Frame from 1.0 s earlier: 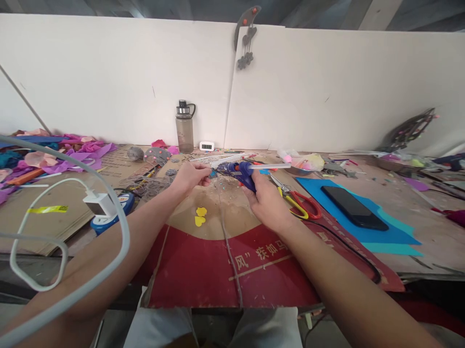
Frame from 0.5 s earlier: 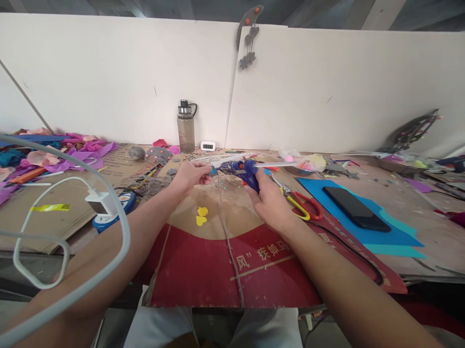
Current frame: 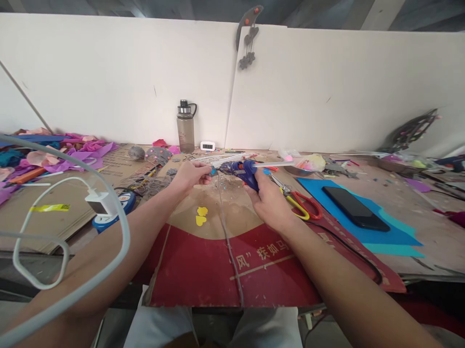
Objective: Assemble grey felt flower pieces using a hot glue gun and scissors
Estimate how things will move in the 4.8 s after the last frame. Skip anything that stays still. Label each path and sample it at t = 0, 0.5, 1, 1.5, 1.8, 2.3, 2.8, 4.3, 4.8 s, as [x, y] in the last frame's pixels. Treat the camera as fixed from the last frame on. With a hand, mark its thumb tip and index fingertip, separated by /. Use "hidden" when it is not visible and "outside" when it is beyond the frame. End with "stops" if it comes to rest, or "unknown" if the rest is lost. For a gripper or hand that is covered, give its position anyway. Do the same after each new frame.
blue hot glue gun: [244, 169] [240, 175] [241, 174] [250, 174] [245, 184] hidden hidden [250, 187] [256, 160]
right hand: [247, 185]/[247, 173] [247, 187]/[242, 173] [247, 187]/[243, 175] [246, 184]/[250, 185] [243, 178]/[249, 177] [227, 170]/[226, 172] [231, 163]/[230, 174] [250, 182]/[256, 190] [252, 177]/[254, 173]

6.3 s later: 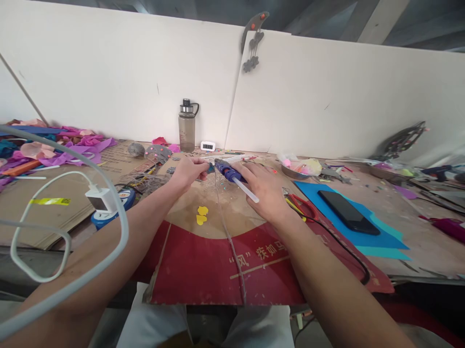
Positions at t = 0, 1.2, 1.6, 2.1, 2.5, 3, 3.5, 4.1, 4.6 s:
blue-grey felt flower on a stem: [211, 168] [217, 166] [223, 175] [226, 179] [230, 180] [224, 175] [226, 175] [228, 178] [223, 174]
left hand: [210, 167]/[210, 168] [215, 166]/[214, 166] [224, 173]/[224, 173] [227, 177]/[229, 177] [231, 180]/[231, 180] [223, 175]/[222, 178] [225, 174]/[228, 177] [228, 176]/[230, 180] [220, 173]/[222, 175]
right hand: [244, 183]/[230, 166] [226, 164]/[223, 167] [226, 162]/[227, 171] [225, 164]/[231, 179] [224, 164]/[232, 182] [230, 171]/[228, 171] [232, 165]/[234, 176] [230, 164]/[233, 179] [228, 167]/[229, 176]

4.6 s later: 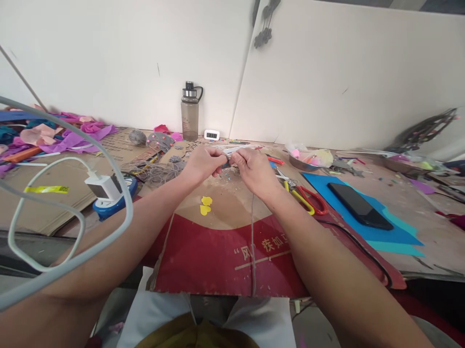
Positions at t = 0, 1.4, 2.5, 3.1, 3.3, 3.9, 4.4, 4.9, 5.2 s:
left hand: [225, 162]/[227, 164] [232, 159]/[235, 160] [230, 162]/[232, 164] [231, 155]/[230, 160] [230, 157]/[231, 160] [230, 151]/[230, 156] [230, 155]/[228, 156] [233, 158]/[230, 156] [233, 159]/[232, 157]
right hand: [233, 154]/[235, 164] [242, 149]/[241, 156] [236, 152]/[239, 159] [237, 158]/[235, 159] [237, 159]/[233, 161] [239, 153]/[239, 160] [238, 157]/[238, 158] [240, 151]/[239, 164] [240, 150]/[237, 165]

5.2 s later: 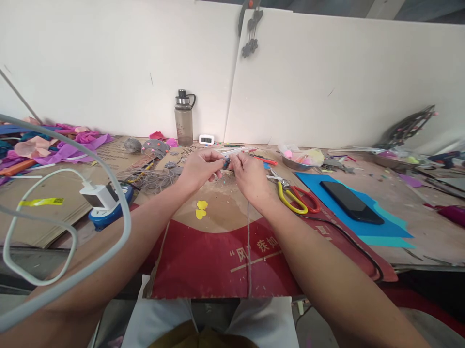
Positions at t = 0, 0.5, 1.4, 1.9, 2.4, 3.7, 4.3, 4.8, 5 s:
right hand: [232, 154]/[230, 169] [231, 154]/[231, 169] [228, 161]/[230, 167] [233, 162]/[232, 163] [232, 164]/[230, 161] [224, 161]/[228, 170] [228, 161]/[232, 165] [230, 156]/[229, 166] [233, 155]/[231, 167]

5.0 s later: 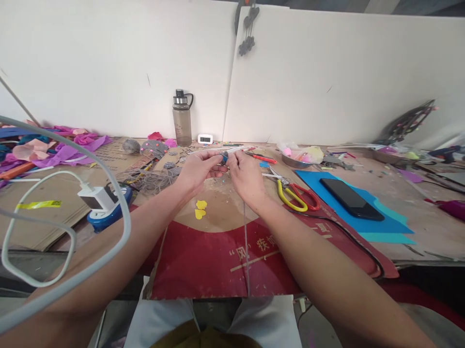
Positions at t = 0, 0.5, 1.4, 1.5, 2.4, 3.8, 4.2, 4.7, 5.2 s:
blue hot glue gun: hidden hidden hidden hidden [246, 170] [236, 150] [236, 151] [234, 156] [234, 157]
blue-grey felt flower on a stem: [225, 159] [225, 159] [205, 153] [195, 150] [184, 136] [203, 146] stops
left hand: [226, 157]/[225, 158] [228, 156]/[226, 159] [206, 148]/[203, 153] [197, 145]/[194, 149] [181, 130]/[181, 136] [202, 140]/[199, 148] stops
right hand: [231, 154]/[229, 167] [230, 153]/[229, 167] [226, 160]/[225, 168] [226, 157]/[227, 165] [247, 169]/[248, 182] [233, 166]/[230, 165] [232, 166]/[229, 165] [230, 170]/[230, 170] [230, 170]/[229, 171]

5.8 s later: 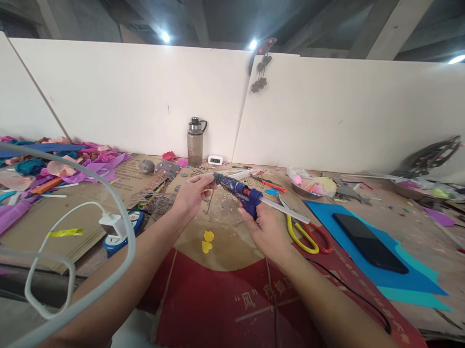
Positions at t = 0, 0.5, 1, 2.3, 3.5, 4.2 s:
blue hot glue gun: [245, 192] [246, 193] [247, 191] [250, 184] [234, 198] [261, 206]
right hand: [241, 208]/[241, 208] [242, 208]/[242, 205] [244, 207]/[244, 207] [249, 198]/[249, 199] [242, 210]/[235, 194] [221, 191]/[234, 182]

